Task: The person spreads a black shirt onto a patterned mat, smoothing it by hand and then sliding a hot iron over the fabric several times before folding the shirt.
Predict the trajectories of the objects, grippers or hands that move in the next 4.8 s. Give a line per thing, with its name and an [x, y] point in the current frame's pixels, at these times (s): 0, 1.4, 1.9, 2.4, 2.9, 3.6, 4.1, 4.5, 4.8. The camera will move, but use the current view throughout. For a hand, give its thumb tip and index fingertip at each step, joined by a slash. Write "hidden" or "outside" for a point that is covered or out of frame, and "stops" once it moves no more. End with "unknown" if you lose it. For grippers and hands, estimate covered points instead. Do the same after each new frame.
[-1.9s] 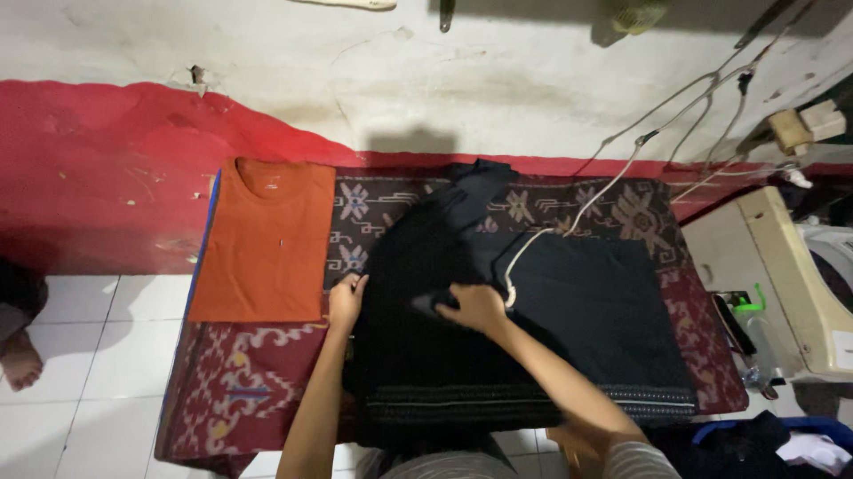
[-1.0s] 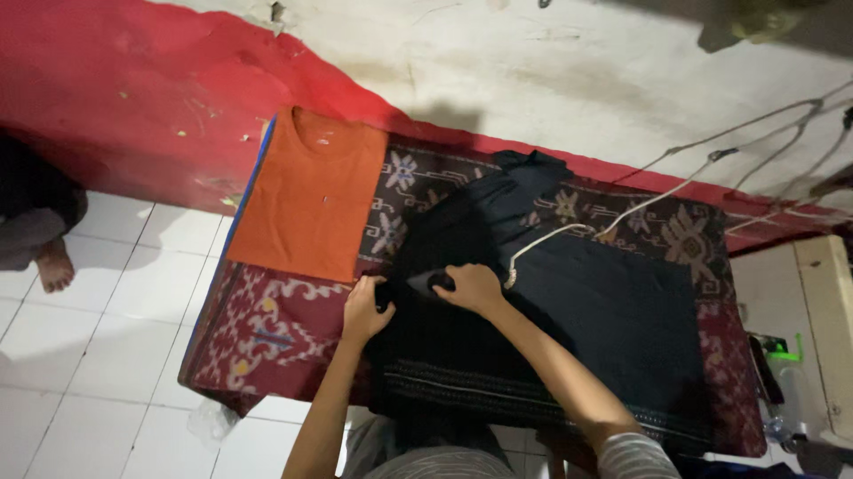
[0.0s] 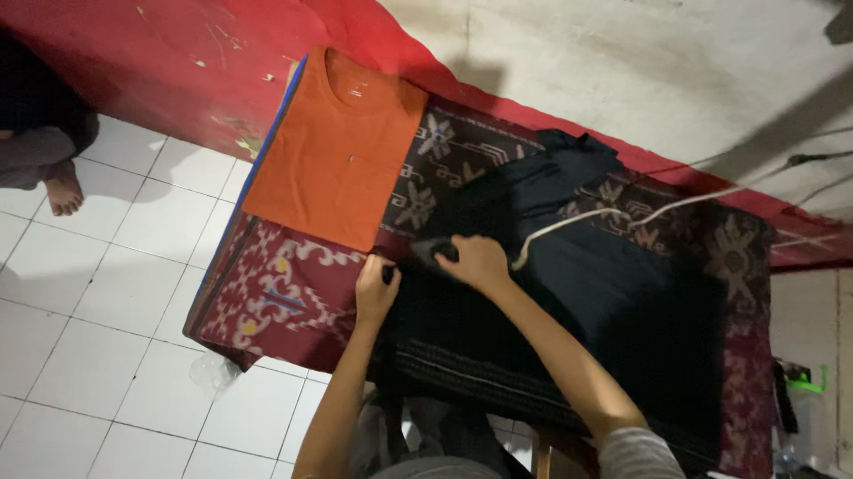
black corded clothes iron: [450, 255] [500, 263] [480, 302] [500, 311] [536, 245] [526, 272] [571, 279] [578, 260] [580, 249]
left hand: [397, 269]/[390, 265] [392, 265]/[387, 263] [393, 266]/[388, 265] [394, 265]/[388, 265] [393, 265]/[387, 265] [390, 260]/[389, 259] [458, 250]/[450, 229] [481, 268]/[482, 247] [489, 274]/[489, 255]
right hand: [439, 255]/[461, 249] [489, 261]/[510, 252] [471, 308]/[486, 292] [489, 320]/[507, 306] [523, 231]/[546, 234] [513, 277]/[532, 265] [556, 274]/[575, 272] [569, 252]/[587, 247] [572, 240]/[593, 242]

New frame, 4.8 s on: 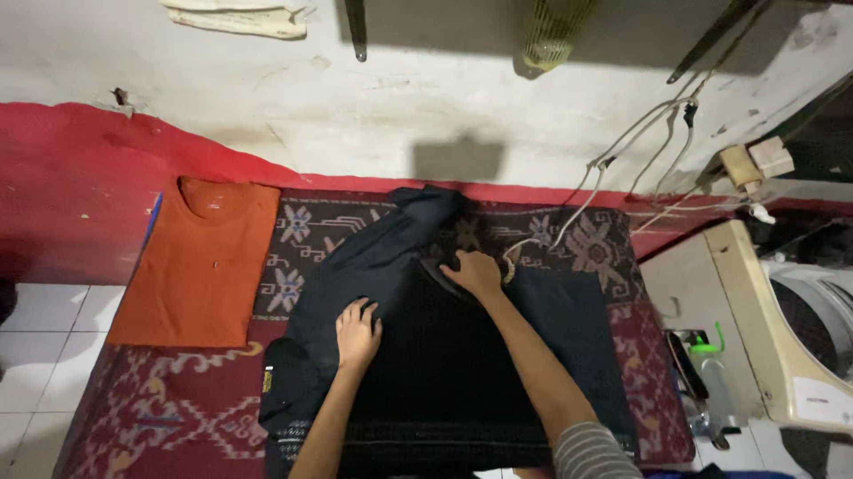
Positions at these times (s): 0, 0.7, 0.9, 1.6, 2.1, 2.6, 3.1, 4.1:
black corded clothes iron: [453, 275] [442, 270] [445, 267] [484, 291] [440, 305] [451, 336] [505, 343] [552, 342]
left hand: [378, 323]/[374, 305] [365, 305]/[364, 291] [365, 303]/[364, 290] [368, 328]/[366, 315] [355, 341]/[352, 334] [349, 344]/[346, 342] [356, 365]/[352, 361] [371, 376]/[369, 372]
right hand: [442, 270]/[464, 265] [432, 271]/[450, 261] [438, 267]/[455, 256] [470, 292]/[488, 283] [431, 301]/[455, 298] [440, 346]/[450, 325] [494, 338]/[512, 326] [540, 325]/[559, 323]

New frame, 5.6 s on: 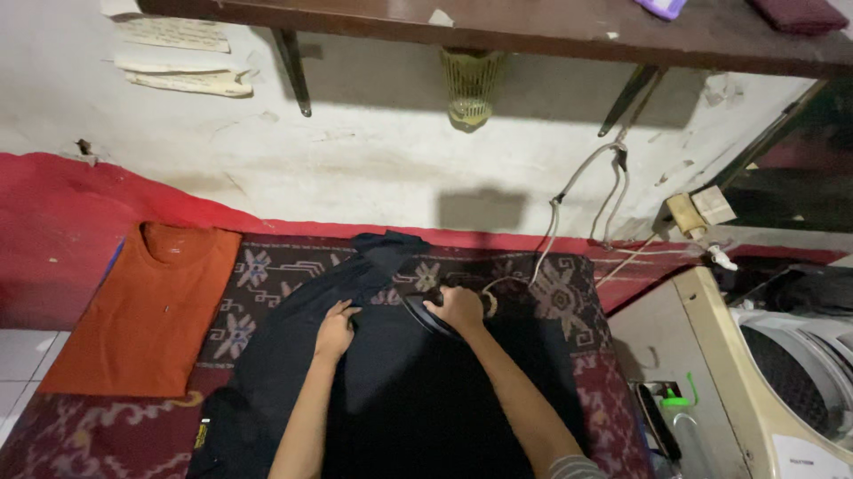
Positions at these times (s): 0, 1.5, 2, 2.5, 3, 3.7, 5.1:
black corded clothes iron: [437, 313] [470, 369] [487, 322] [468, 396] [505, 381] [515, 401] [509, 381]
left hand: [349, 316]/[360, 302] [379, 365]/[382, 351] [383, 365]/[381, 351] [391, 390]/[391, 381] [389, 408]/[387, 394] [399, 413]/[401, 396] [395, 359]/[397, 345]
right hand: [424, 306]/[444, 298] [469, 370]/[483, 355] [475, 309]/[496, 302] [464, 399]/[481, 381] [489, 372]/[505, 357] [505, 388]/[526, 375] [497, 376]/[517, 374]

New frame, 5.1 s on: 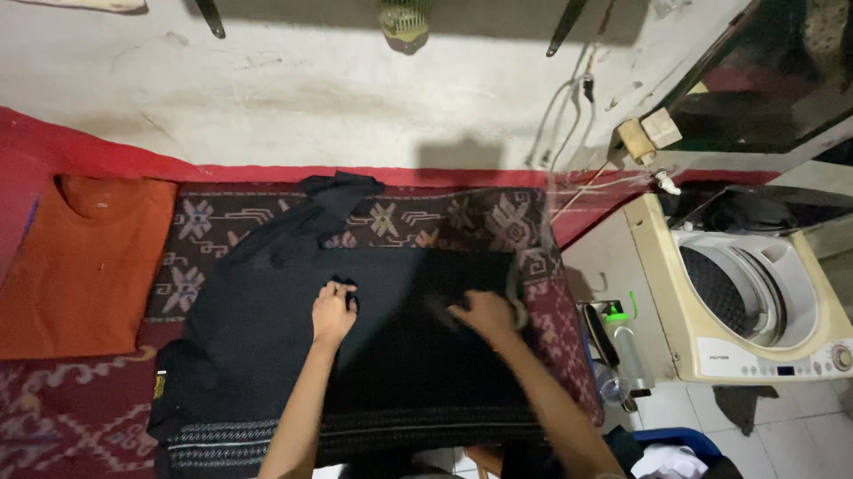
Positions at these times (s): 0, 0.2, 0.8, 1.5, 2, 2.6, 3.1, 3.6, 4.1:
black corded clothes iron: [460, 313] [427, 316] [478, 287] [468, 251] [497, 228] [462, 207] [455, 201] stops
left hand: [351, 303]/[352, 290] [349, 294]/[351, 280] [344, 286]/[346, 269] [335, 282]/[337, 268] [336, 280]/[338, 269] [335, 282]/[335, 269] [345, 301]/[339, 282] [295, 361]/[288, 349] [212, 430]/[187, 427]
right hand: [450, 310]/[471, 307] [422, 308]/[445, 303] [468, 285]/[486, 278] [456, 250]/[476, 242] [490, 218]/[507, 210] [463, 207]/[476, 195] [460, 244]/[474, 230] [505, 343]/[522, 327] [522, 380]/[548, 382]

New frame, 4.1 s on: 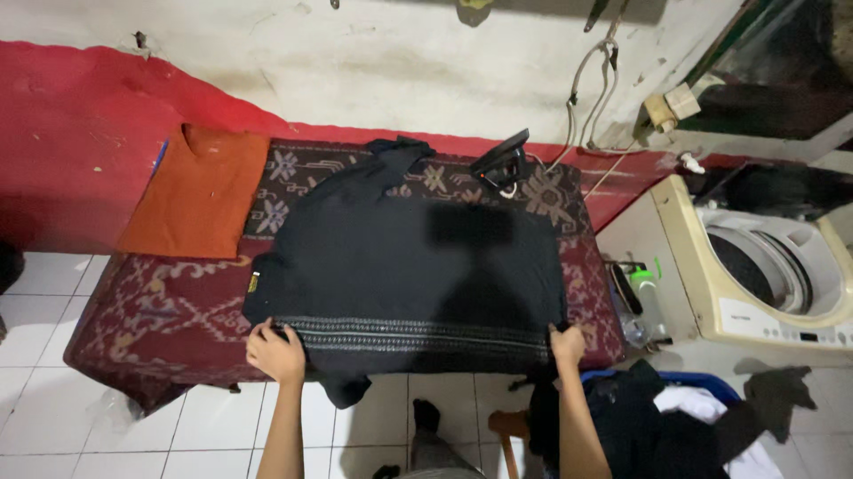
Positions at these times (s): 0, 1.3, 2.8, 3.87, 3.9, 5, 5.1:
black long-sleeved shirt: [407, 279] [404, 271] [413, 244] stops
left hand: [286, 323]/[267, 318] [270, 299]/[283, 298] [347, 212]/[336, 217] [324, 220]/[316, 222] [326, 221]/[318, 229] [332, 242]/[315, 243] [329, 237]/[314, 237]
right hand: [546, 319]/[569, 325] [581, 314]/[563, 305] [535, 207]/[513, 208] [518, 229]/[514, 212] [513, 230]/[507, 213] [543, 190]/[548, 189] [543, 185]/[546, 184]

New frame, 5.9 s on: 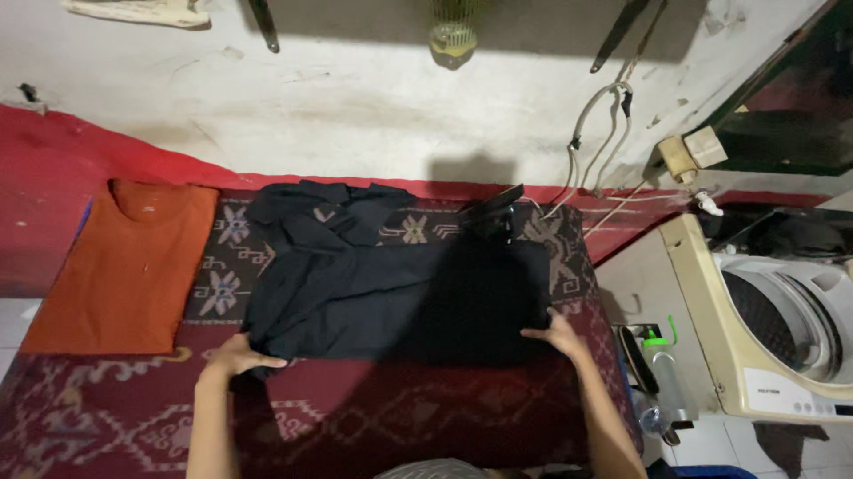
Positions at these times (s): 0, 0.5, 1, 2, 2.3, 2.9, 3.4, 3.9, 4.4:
black long-sleeved shirt: [397, 295] [399, 302] [404, 303] [403, 303] [412, 317] [415, 318] [411, 324] [406, 319] [403, 320]
left hand: [284, 366]/[262, 331] [279, 374]/[267, 340] [283, 358]/[274, 339] [295, 319]/[293, 312] [272, 292]/[282, 294] [270, 299]/[279, 298] [256, 314]/[284, 313] [299, 333]/[296, 334] [307, 301]/[306, 310]
right hand: [516, 330]/[531, 300] [532, 352]/[534, 338] [527, 362]/[531, 350] [553, 328]/[553, 325] [557, 331]/[548, 326] [551, 349]/[534, 343] [559, 350]/[543, 341] [549, 353]/[541, 345] [388, 358]/[380, 349]

